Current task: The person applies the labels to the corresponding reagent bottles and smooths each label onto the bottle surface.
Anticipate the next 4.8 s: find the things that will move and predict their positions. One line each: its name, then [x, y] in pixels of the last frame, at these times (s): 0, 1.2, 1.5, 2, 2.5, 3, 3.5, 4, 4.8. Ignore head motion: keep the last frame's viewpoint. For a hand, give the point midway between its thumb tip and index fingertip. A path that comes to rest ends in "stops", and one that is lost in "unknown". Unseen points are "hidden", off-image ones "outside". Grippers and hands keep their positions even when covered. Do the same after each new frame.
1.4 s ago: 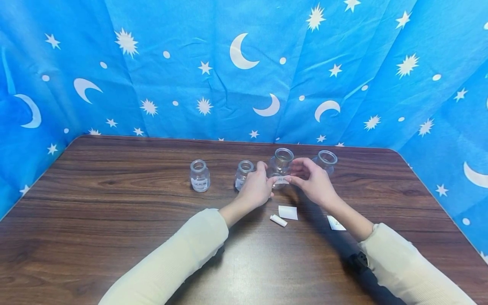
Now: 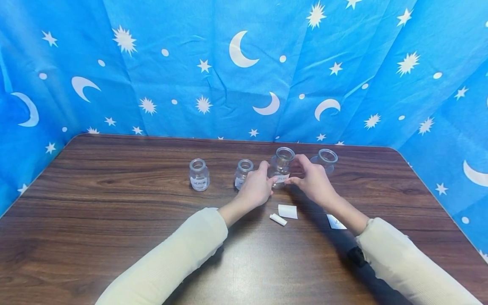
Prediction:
left hand: [277, 171] [280, 173] [281, 175] [280, 177] [280, 177] [279, 177] [278, 174] [281, 177] [323, 213]
right hand: [291, 171] [293, 172] [294, 172] [293, 173] [295, 174] [296, 173] [296, 171] [308, 183] [346, 220]

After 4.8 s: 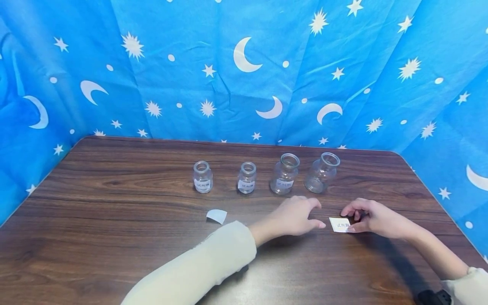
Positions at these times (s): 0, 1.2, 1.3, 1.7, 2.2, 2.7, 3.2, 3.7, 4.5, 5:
white printed label: [340, 225] [338, 225] [338, 225] [338, 225] [338, 225] [339, 226] [339, 228] [337, 227] [331, 209] [323, 208]
left hand: [325, 215] [338, 226] [338, 226] [336, 228] [334, 227] [334, 227] [333, 225] [328, 224] [322, 203] [322, 204]
right hand: [349, 223] [347, 225] [346, 225] [346, 225] [347, 225] [348, 225] [350, 225] [348, 223] [348, 206] [335, 207]

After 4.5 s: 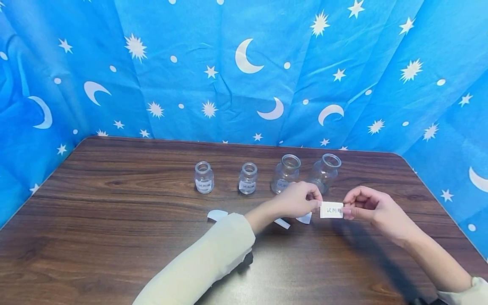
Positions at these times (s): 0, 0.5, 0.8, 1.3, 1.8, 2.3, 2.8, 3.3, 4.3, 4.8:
white printed label: [332, 210] [324, 210] [326, 213] [330, 214] [346, 218] [344, 214] [337, 204] [330, 199] [330, 193] [329, 190]
white label backing paper: hidden hidden hidden [326, 215] [327, 216] [318, 214] stops
left hand: [323, 204] [322, 205] [327, 209] [325, 208] [318, 211] [318, 212] [331, 204] [332, 201] [327, 186] [323, 179]
right hand: [349, 207] [336, 209] [333, 211] [339, 211] [356, 216] [358, 213] [350, 204] [339, 200] [339, 195] [338, 190]

